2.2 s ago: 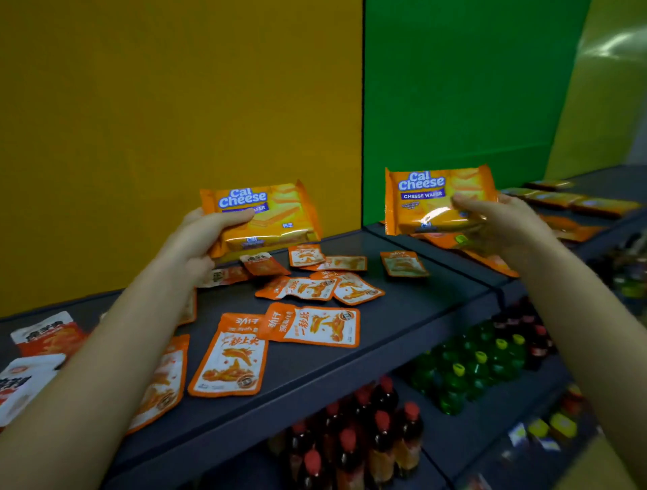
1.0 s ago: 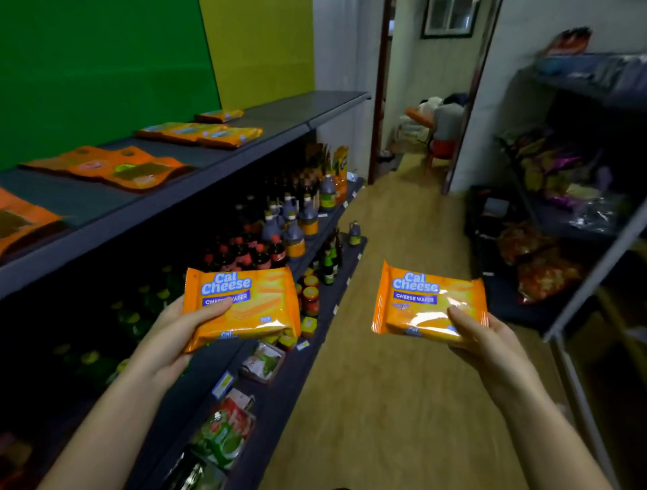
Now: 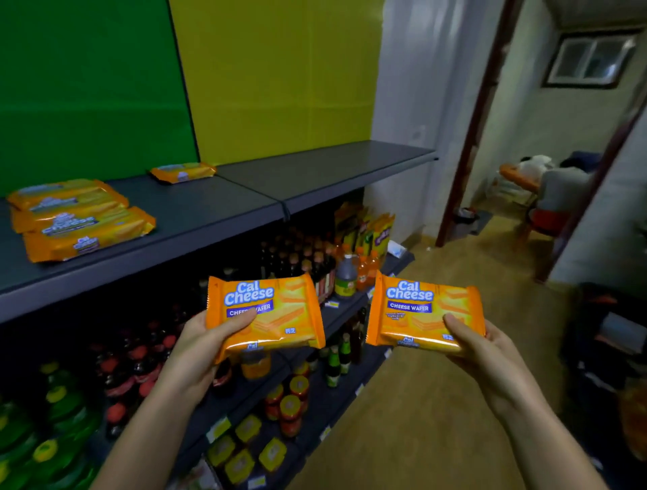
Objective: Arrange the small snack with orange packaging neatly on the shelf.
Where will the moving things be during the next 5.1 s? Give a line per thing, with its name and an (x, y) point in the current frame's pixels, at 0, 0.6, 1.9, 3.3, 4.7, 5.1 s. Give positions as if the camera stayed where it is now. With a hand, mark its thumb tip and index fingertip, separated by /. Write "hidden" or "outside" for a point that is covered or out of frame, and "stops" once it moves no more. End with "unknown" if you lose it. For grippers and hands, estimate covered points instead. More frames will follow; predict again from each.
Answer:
Cal Cheese wafer pack: (266, 313) (235, 192) (202, 177) hidden hidden hidden
Cal Cheese wafer pack: (426, 315) (328, 180) (226, 195) hidden hidden hidden
left hand: (255, 312)/(253, 308) (228, 192)/(222, 189) (198, 173)/(178, 187) outside unknown
right hand: (446, 314)/(442, 309) (341, 177)/(340, 177) (241, 180)/(245, 179) (77, 400)/(34, 407) unknown

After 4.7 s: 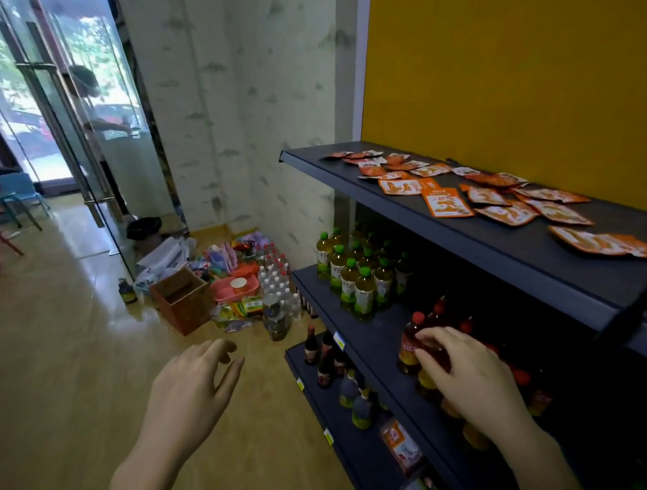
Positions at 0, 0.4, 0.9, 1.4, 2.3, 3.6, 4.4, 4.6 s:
small orange snack packet: (445, 199) (445, 199) (445, 199) (444, 204) (481, 196) (545, 151) (639, 244) (627, 237)
small orange snack packet: (485, 195) (485, 195) (485, 195) (485, 195) hidden (528, 197) hidden hidden
small orange snack packet: (598, 240) (598, 240) (598, 240) (598, 240) (598, 240) (598, 240) (598, 240) (574, 241)
small orange snack packet: (406, 186) (406, 186) (406, 186) (410, 188) (396, 180) (418, 147) (517, 204) (524, 210)
small orange snack packet: hidden (367, 164) (367, 164) (367, 164) hidden (389, 158) (475, 205) (482, 208)
small orange snack packet: (508, 212) (508, 212) (508, 212) (508, 212) (508, 212) (508, 212) (508, 212) (525, 223)
left hand: (250, 354)/(243, 346) (279, 248)/(276, 246) (367, 179)/(367, 177) (420, 187)/(397, 180) (400, 172)/(386, 172) (420, 145)/(417, 139) (520, 197)/(497, 184) (527, 206)/(499, 182)
right hand: (415, 346)/(412, 332) (388, 252)/(391, 245) (433, 186)/(443, 181) (425, 198)/(460, 192) (461, 188)/(495, 182) (530, 144)/(538, 139) (611, 223)/(641, 239) (598, 221)/(646, 230)

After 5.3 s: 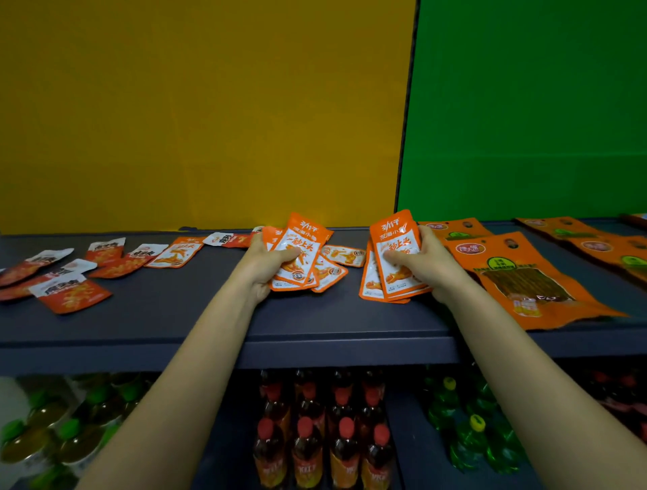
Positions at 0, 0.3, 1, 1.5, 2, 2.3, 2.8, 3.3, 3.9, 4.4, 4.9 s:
small orange snack packet: (399, 254) (438, 246) outside hidden hidden hidden outside outside outside outside outside
small orange snack packet: (374, 276) (392, 260) outside hidden outside outside outside outside hidden hidden hidden
small orange snack packet: (300, 249) (296, 231) outside outside outside outside outside outside outside outside outside
small orange snack packet: (292, 278) (290, 263) outside outside outside outside outside hidden hidden hidden hidden
small orange snack packet: (325, 274) (313, 266) (623, 445) outside outside outside outside outside outside outside outside
left hand: (302, 249)/(286, 237) (299, 226)/(288, 220) outside outside outside outside outside outside outside outside outside
right hand: (382, 250)/(398, 232) (419, 234)/(441, 217) outside unknown

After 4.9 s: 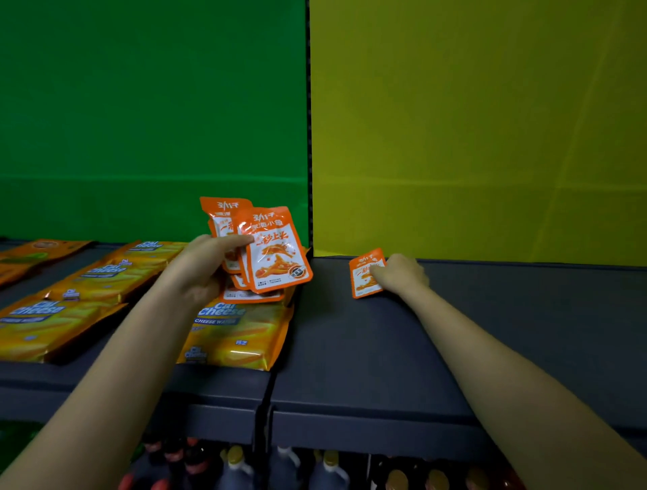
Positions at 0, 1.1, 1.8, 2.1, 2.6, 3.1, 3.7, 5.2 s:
small orange snack packet: (273, 249) (323, 271) (384, 306) stops
small orange snack packet: hidden hidden (292, 242) (304, 263) (317, 280) (373, 284) (387, 359) (401, 366)
small orange snack packet: (224, 220) (279, 234) (249, 212) (264, 231) (278, 245) (290, 261) (290, 258) (463, 234)
small orange snack packet: hidden hidden hidden hidden hidden (313, 306) (312, 301) (486, 270)
small orange snack packet: (253, 294) (295, 317) (281, 293) (292, 311) (303, 333) (303, 330) (299, 325) (449, 287)
left hand: (256, 239)/(257, 241) (308, 257)/(308, 255) (279, 233)/(287, 231) (292, 250)/(298, 248) (306, 266)/(308, 264) (298, 255)/(310, 261) (297, 253)/(307, 259) (451, 228)/(472, 242)
right hand: (373, 266)/(384, 270) (327, 237)/(346, 270) (391, 278)/(403, 305) (389, 282)/(410, 307) (396, 265)/(414, 280) (374, 263)/(382, 289) (388, 325)/(420, 355) (473, 243)/(465, 261)

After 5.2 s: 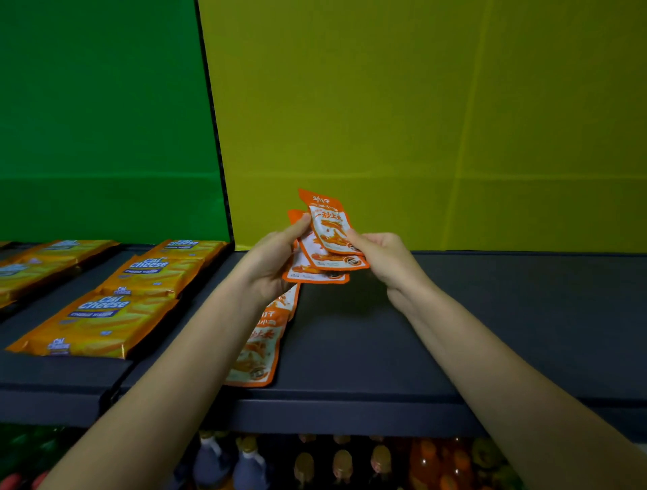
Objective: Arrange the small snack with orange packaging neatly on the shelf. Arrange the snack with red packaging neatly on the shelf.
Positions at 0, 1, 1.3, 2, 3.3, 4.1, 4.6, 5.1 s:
small orange snack packet: (330, 222) (378, 264) (376, 264) (374, 268) (374, 268) (374, 268) hidden hidden
small orange snack packet: (332, 255) (285, 236) (297, 246) (394, 270) (383, 295) (383, 295) hidden hidden
small orange snack packet: (314, 273) (274, 267) (286, 279) (307, 274) (387, 343) (392, 345) hidden hidden
left hand: (316, 216)/(335, 229) (277, 219)/(281, 231) (290, 226)/(294, 237) (307, 244)/(310, 242) (386, 306)/(369, 302) (298, 274)/(285, 271) outside unknown
right hand: (344, 230)/(334, 248) (392, 257)/(404, 266) (388, 252)/(409, 262) (402, 247)/(410, 277) (438, 273)/(455, 306) (411, 277)/(410, 279) outside outside

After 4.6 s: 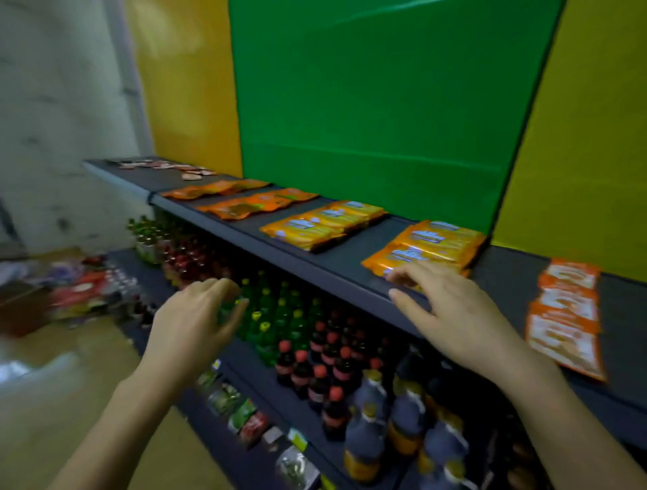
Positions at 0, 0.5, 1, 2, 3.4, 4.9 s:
small orange snack packet: hidden hidden hidden (78, 149) (149, 155) (156, 153)
left hand: (247, 303)/(233, 300) outside outside outside (167, 165)/(169, 162) (171, 166)/(170, 157)
right hand: (387, 286)/(383, 275) (158, 313)/(160, 306) (106, 279)/(109, 275) (65, 218)/(70, 216) (190, 160)/(199, 171) (179, 173)/(193, 170)

